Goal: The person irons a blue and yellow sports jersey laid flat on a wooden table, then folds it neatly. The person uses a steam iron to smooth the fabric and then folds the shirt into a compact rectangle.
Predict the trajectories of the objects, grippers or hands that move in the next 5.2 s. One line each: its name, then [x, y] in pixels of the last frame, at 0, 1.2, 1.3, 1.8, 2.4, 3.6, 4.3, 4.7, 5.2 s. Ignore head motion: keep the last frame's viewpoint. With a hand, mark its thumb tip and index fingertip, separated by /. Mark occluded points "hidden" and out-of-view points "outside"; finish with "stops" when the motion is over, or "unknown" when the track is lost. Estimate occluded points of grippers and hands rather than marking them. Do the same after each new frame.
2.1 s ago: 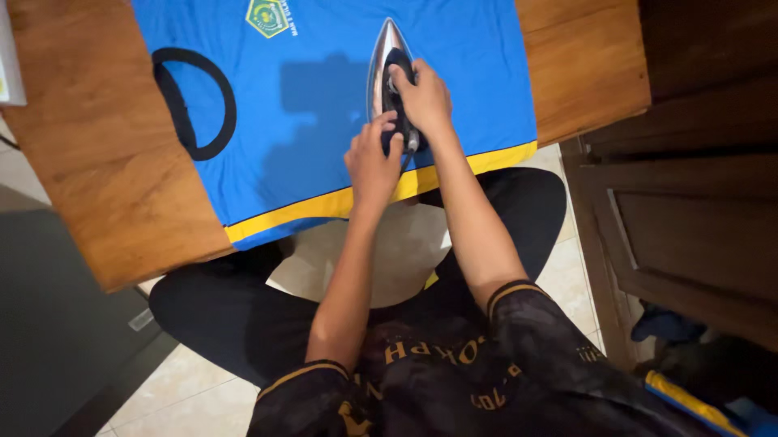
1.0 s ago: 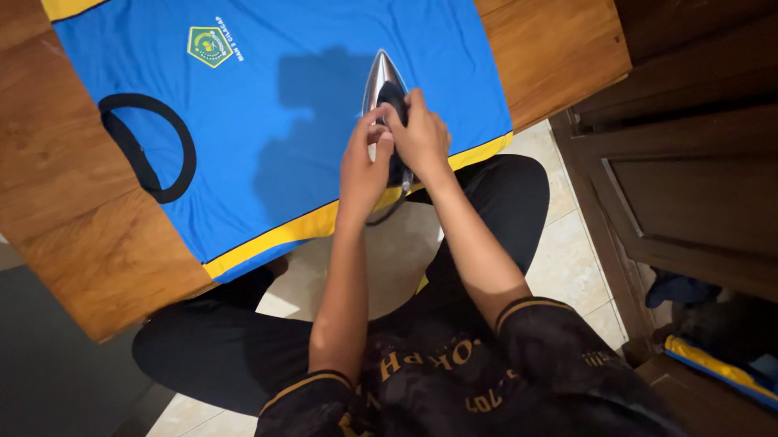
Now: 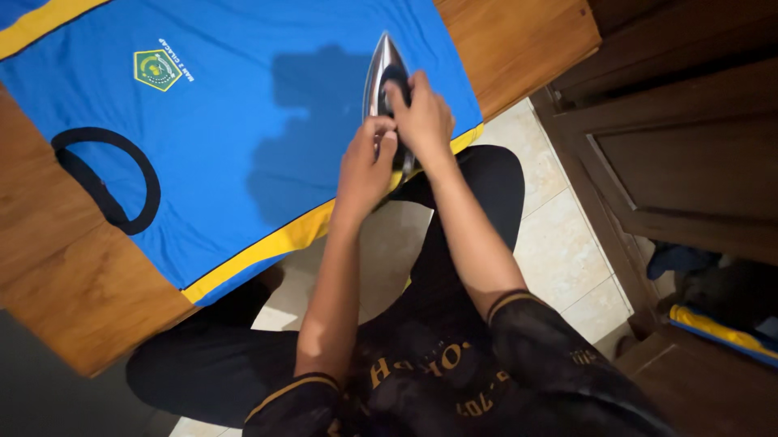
black and silver iron: [390, 102] [426, 83] [424, 95] [401, 105] [392, 91] [401, 44] [378, 98] [374, 81] [343, 88]
left hand: [392, 133]/[390, 125] [430, 130]/[429, 100] [430, 134]/[430, 104] [407, 131]/[403, 107] [397, 133]/[392, 101] [397, 131]/[387, 100] [389, 128]/[382, 102] [385, 128]/[384, 115] [370, 133]/[363, 127]
right hand: [389, 86]/[410, 87] [424, 60]/[448, 60] [425, 75]/[447, 78] [405, 88]/[423, 93] [392, 68]/[412, 70] [404, 11]/[424, 20] [376, 80]/[395, 79] [372, 64]/[388, 63] [341, 76]/[358, 79]

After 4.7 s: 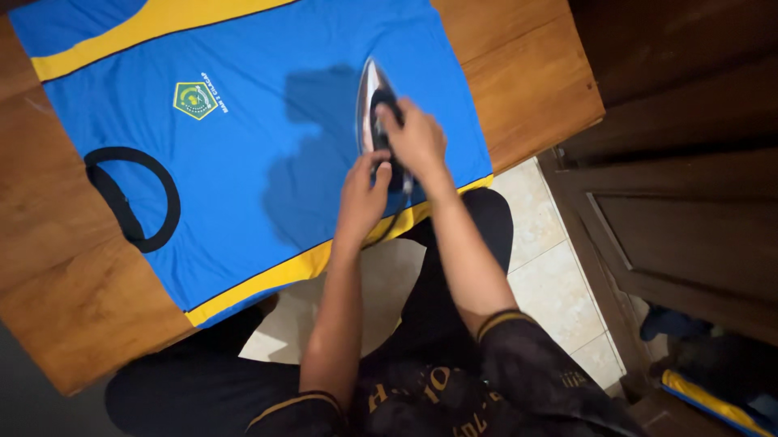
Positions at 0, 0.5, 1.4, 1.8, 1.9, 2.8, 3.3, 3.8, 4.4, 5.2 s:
black and silver iron: [379, 124] [350, 128] [322, 137] [314, 161] [321, 137] [269, 182] [265, 205] [240, 157] [171, 149] [218, 147]
left hand: [386, 165]/[385, 153] [372, 168]/[366, 163] [330, 193]/[313, 170] [272, 187]/[236, 166] [265, 187]/[229, 165] [210, 186]/[175, 160] [211, 185]/[171, 160] [208, 192]/[169, 166] [179, 200]/[137, 185] [190, 199]/[154, 180]
right hand: [378, 109]/[392, 110] [350, 118]/[365, 121] [313, 116]/[332, 112] [308, 144]/[329, 134] [315, 117]/[334, 116] [259, 170]/[281, 159] [260, 197]/[283, 187] [225, 129]/[252, 121] [145, 135]/[167, 122] [199, 123]/[229, 113]

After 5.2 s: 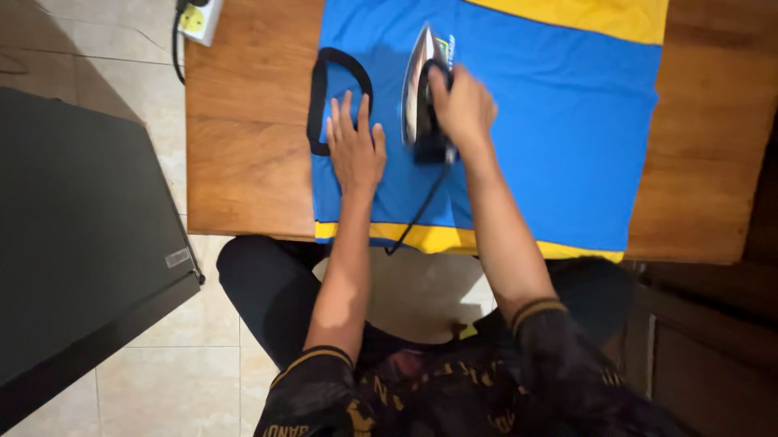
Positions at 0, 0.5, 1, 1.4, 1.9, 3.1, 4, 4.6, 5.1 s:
black and silver iron: [427, 96] [438, 97] [478, 110] [505, 125] [526, 126] [609, 116] [647, 101] [626, 140] [596, 172]
left hand: [376, 126]/[364, 96] [419, 127]/[405, 95] [458, 135]/[452, 111] [495, 136]/[477, 112] [512, 136]/[491, 103] [546, 165]/[539, 115] [550, 167]/[546, 115] [545, 163]/[541, 113] [554, 176]/[555, 153]
right hand: [433, 69]/[450, 75] [439, 70]/[453, 76] [484, 91]/[499, 95] [513, 108]/[526, 111] [539, 110]/[551, 117] [635, 95]/[642, 109] [674, 74]/[673, 91] [653, 117]/[653, 133] [622, 151]/[626, 161]

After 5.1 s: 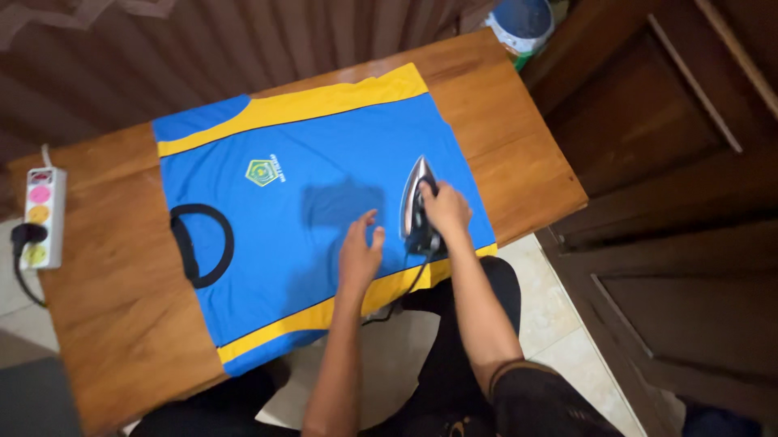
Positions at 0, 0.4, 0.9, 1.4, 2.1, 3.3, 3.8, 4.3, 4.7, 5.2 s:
black and silver iron: [419, 206] [404, 215] [354, 221] [351, 212] [339, 250] [297, 264] [255, 271] [237, 274] [229, 288] [275, 285]
left hand: [379, 230]/[372, 212] [363, 258]/[357, 238] [350, 264]/[338, 243] [317, 271]/[299, 252] [272, 294]/[240, 281] [294, 289]/[276, 271] [256, 304]/[241, 287] [239, 314]/[224, 299] [234, 315]/[216, 301] [282, 310]/[260, 291]
right hand: [423, 185]/[436, 188] [407, 193]/[420, 198] [349, 204]/[363, 207] [345, 193]/[362, 193] [337, 236]/[353, 235] [286, 250]/[305, 245] [241, 260]/[260, 246] [221, 263]/[241, 251] [215, 282]/[235, 268] [267, 272]/[289, 265]

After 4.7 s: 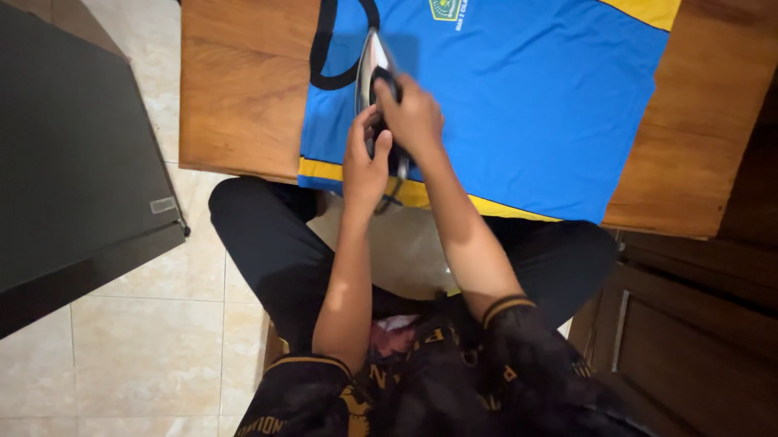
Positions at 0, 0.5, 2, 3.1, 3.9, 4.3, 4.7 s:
black and silver iron: [382, 102] [422, 127] [467, 140] [503, 113] [559, 112] [560, 140] [589, 145]
left hand: [388, 132]/[375, 107] [433, 155]/[423, 123] [459, 85]/[461, 46] [490, 142]/[491, 114] [532, 157]/[535, 127] [555, 157]/[562, 129] [596, 170]/[609, 141]
right hand: [379, 87]/[393, 85] [426, 108]/[439, 115] [608, 110]/[637, 88] [506, 103]/[526, 105] [579, 100]/[588, 110] [579, 133]/[594, 136] [602, 137]/[611, 145]

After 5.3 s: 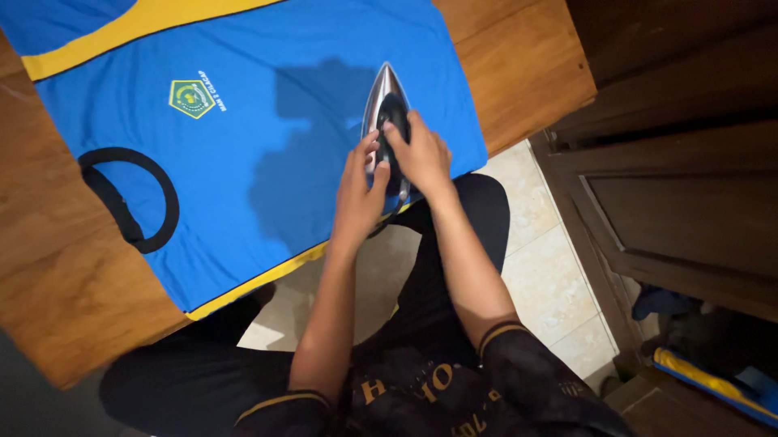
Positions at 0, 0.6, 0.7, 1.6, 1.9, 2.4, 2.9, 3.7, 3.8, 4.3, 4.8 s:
black and silver iron: [388, 129] [392, 72] [393, 36] [375, 185] [405, 130] [399, 141] [412, 96] [405, 127] [404, 111] [378, 96] [356, 106]
blue and yellow sports jersey: [282, 140] [282, 140] [282, 140] [300, 201] [287, 209] [281, 207] [288, 225] [299, 224] stops
left hand: [385, 167]/[376, 134] [381, 160]/[370, 128] [382, 164]/[371, 131] [314, 225]/[288, 200] [357, 180]/[353, 151] [351, 174]/[348, 142] [320, 155]/[297, 124] [383, 165]/[375, 135] [381, 168]/[373, 135] [371, 179]/[358, 148] [359, 188]/[341, 157]
right hand: [390, 129]/[406, 124] [390, 57]/[410, 50] [393, 14]/[411, 18] [374, 181]/[390, 178] [410, 134]/[419, 136] [398, 139]/[407, 142] [419, 82]/[431, 83] [412, 119]/[422, 122] [409, 104]/[420, 111] [377, 87]/[391, 92] [354, 94]/[372, 94]

